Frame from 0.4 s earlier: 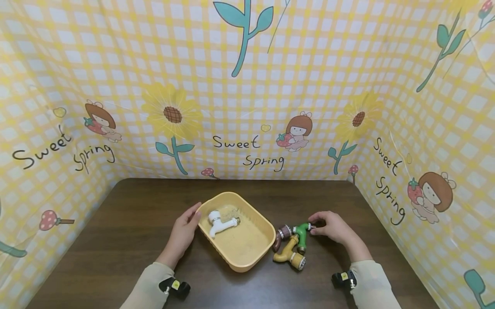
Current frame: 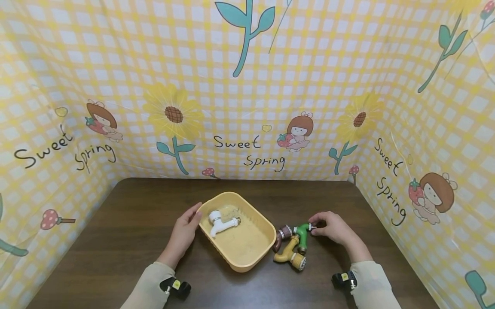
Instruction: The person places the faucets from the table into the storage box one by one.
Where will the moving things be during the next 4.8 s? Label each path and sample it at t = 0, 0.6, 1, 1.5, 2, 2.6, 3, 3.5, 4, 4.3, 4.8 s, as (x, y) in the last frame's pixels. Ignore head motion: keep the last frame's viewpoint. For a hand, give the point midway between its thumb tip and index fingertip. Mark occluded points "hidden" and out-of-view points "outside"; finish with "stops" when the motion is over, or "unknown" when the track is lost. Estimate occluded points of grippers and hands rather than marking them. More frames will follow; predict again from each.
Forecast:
green faucet: (302, 232) (302, 232) (302, 232) (302, 231) (303, 230) (305, 226) (305, 222) (305, 216) (302, 212) (301, 209) (298, 206)
right hand: (301, 226) (301, 226) (302, 226) (303, 226) (303, 224) (306, 220) (307, 217) (306, 212) (305, 208) (304, 206) (302, 204)

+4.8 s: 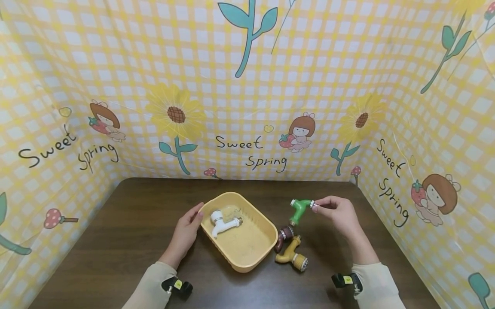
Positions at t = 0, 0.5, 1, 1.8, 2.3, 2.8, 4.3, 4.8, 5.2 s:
green faucet: (300, 207) (297, 208) (289, 207) (278, 206) (272, 206) (264, 209) (247, 220) (243, 222) (240, 224)
right hand: (304, 204) (301, 205) (294, 204) (284, 203) (278, 201) (270, 204) (251, 211) (247, 213) (244, 214)

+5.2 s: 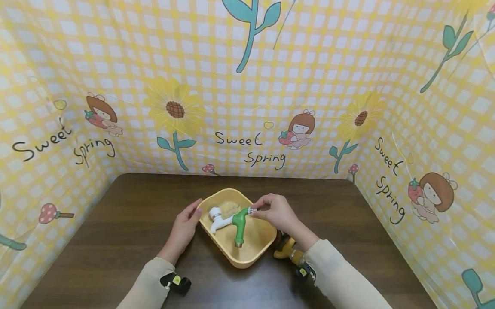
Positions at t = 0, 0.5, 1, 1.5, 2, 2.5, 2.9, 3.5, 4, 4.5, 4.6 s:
green faucet: (239, 221) (236, 223) (233, 224) (230, 225) (229, 228) (227, 230) (226, 234) (225, 234) (225, 233) (227, 238) (227, 237)
right hand: (243, 211) (240, 213) (236, 214) (232, 215) (231, 217) (228, 219) (226, 222) stops

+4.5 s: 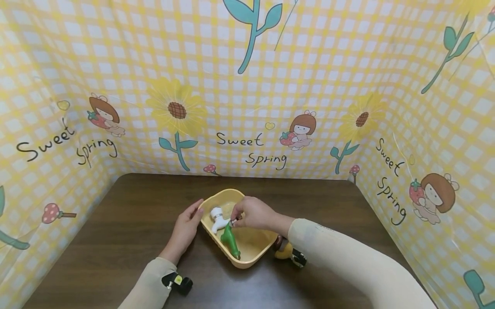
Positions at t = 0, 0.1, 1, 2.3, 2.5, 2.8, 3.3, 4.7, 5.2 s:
right hand: (226, 223) (226, 223) (225, 226) (226, 225) (227, 225) (230, 226) (235, 221) (253, 211) (263, 209)

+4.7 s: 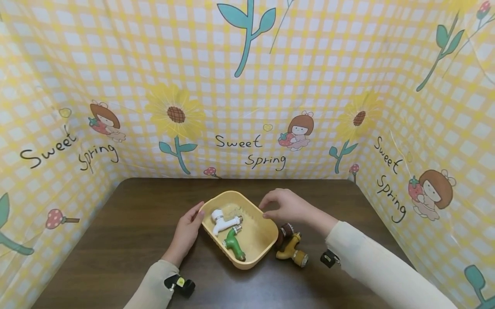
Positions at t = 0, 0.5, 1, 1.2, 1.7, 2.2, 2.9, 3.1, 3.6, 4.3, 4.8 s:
right hand: (253, 212) (262, 210) (269, 212) (273, 212) (277, 212) (284, 212) (286, 218) (286, 218) (287, 221) (287, 229) (287, 234)

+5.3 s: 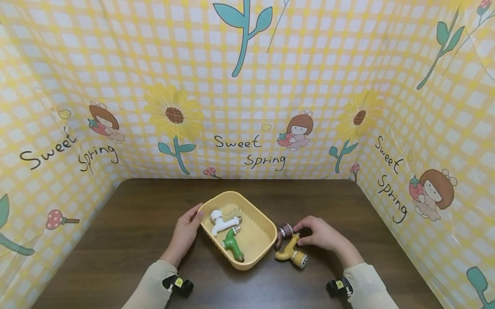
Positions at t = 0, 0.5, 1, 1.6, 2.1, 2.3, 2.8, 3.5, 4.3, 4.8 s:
yellow faucet: (291, 252) (291, 253) (292, 255) (292, 253) (293, 248) (294, 246) (291, 235) (285, 224) (278, 215) (275, 213)
right hand: (286, 236) (287, 238) (288, 241) (289, 239) (292, 235) (293, 232) (293, 224) (289, 216) (285, 211) (284, 210)

